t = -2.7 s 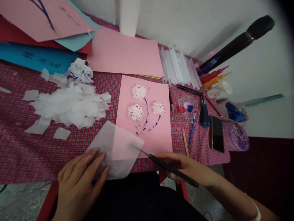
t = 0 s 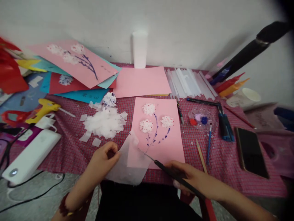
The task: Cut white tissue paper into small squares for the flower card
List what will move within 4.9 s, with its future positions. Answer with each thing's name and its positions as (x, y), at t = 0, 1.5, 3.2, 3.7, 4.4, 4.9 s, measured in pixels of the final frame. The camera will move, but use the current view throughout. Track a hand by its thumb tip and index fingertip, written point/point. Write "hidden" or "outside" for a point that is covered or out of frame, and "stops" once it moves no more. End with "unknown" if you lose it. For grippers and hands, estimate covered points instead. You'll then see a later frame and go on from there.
black-handled scissors: (167, 170) (141, 160) (132, 151) (131, 146) (149, 156) (137, 161)
white tissue paper sheet: (129, 162) (115, 161) (111, 163) (109, 166) (95, 169) (100, 169)
left hand: (120, 152)/(115, 155) (118, 148)/(115, 150) (107, 148)/(110, 153) (108, 161)/(112, 163) (85, 171)/(101, 158) (95, 169)/(104, 162)
right hand: (170, 185)/(166, 178) (145, 177)/(137, 162) (134, 165)/(132, 156) (131, 157)/(131, 151) (159, 182)/(143, 154) (148, 184)/(136, 160)

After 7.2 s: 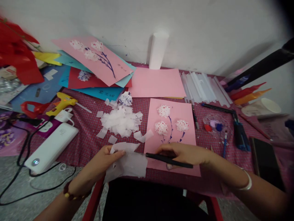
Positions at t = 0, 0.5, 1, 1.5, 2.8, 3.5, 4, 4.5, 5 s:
black-handled scissors: (157, 158) (157, 157) (155, 158) (152, 157) (152, 157) (148, 158) (145, 155) (151, 148) (158, 163)
white tissue paper sheet: (127, 162) (126, 162) (128, 166) (126, 166) (123, 166) (127, 168) (124, 168) (109, 162) (111, 152)
left hand: (127, 153)/(126, 155) (122, 155)/(123, 153) (127, 157)/(130, 154) (127, 155)/(127, 159) (121, 152)/(122, 158) (128, 157)/(129, 161) (123, 157)/(125, 160) (100, 163)/(104, 147) (111, 156)/(106, 140)
right hand: (166, 173)/(157, 161) (166, 171)/(156, 159) (163, 175)/(154, 159) (158, 170)/(151, 160) (165, 178)/(150, 156) (158, 172)/(147, 160) (151, 168)/(143, 156) (158, 169)/(145, 147) (169, 187)/(151, 164)

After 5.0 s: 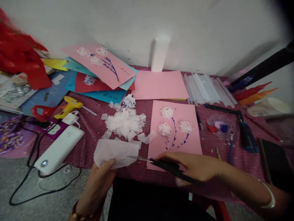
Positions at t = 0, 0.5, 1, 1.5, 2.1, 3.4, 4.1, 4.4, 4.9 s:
black-handled scissors: (163, 165) (159, 163) (158, 161) (158, 160) (157, 159) (159, 160) (158, 160) (155, 159) (154, 158)
white tissue paper sheet: (116, 153) (119, 153) (119, 152) (122, 152) (127, 153) (127, 152) (127, 151) (130, 153) (131, 153)
left hand: (116, 157)/(111, 142) (120, 157)/(114, 142) (117, 153)/(115, 140) (123, 152)/(118, 142) (108, 154)/(121, 151) (127, 152)/(126, 148) (131, 154)/(130, 147) (134, 155)/(134, 150) (135, 155)/(134, 151)
right hand: (175, 189)/(156, 166) (175, 183)/(155, 164) (166, 178)/(157, 165) (171, 176)/(155, 162) (168, 174)/(152, 159) (169, 180)/(155, 161) (172, 178)/(155, 161) (166, 180)/(152, 161) (161, 177)/(151, 161)

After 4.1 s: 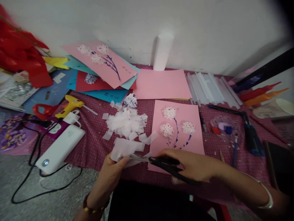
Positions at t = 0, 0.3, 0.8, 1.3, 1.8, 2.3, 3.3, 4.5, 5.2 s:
black-handled scissors: (160, 162) (157, 161) (156, 160) (156, 160) (150, 158) (158, 158) (156, 163) stops
white tissue paper sheet: (128, 152) (131, 154) (132, 154) (134, 161) (135, 163) (116, 158) (116, 151) (124, 153) (130, 154)
left hand: (132, 155)/(131, 148) (135, 157)/(135, 150) (136, 157)/(135, 152) (127, 148)/(131, 149) (128, 152)/(130, 155) (111, 156)/(115, 144) (114, 151)/(113, 140) (131, 156)/(129, 149) (126, 154)/(129, 155)
right hand: (174, 182)/(156, 163) (168, 184)/(153, 163) (163, 180)/(153, 162) (164, 181)/(153, 162) (154, 172)/(147, 161) (163, 179)/(148, 158) (165, 188)/(154, 164) (163, 180)/(152, 167) (165, 182)/(151, 164)

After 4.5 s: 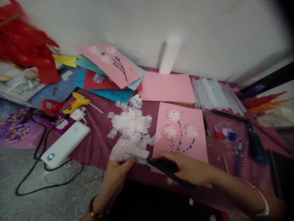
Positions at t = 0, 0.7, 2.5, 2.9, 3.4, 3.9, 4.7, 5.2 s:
black-handled scissors: (158, 164) (159, 164) (172, 178) (159, 178) (146, 170) (143, 166) (143, 148) (142, 150)
white tissue paper sheet: (129, 152) (134, 154) hidden (119, 146) (114, 142) (114, 141) (112, 135) (114, 138)
left hand: (135, 156)/(133, 149) (130, 153)/(133, 155) unknown
right hand: (167, 182)/(156, 168) (169, 184)/(155, 165) (186, 211)/(161, 172) (164, 206)/(148, 178) (141, 183)/(132, 161) (140, 180)/(131, 159) (144, 165)/(137, 149) (145, 166)/(135, 152)

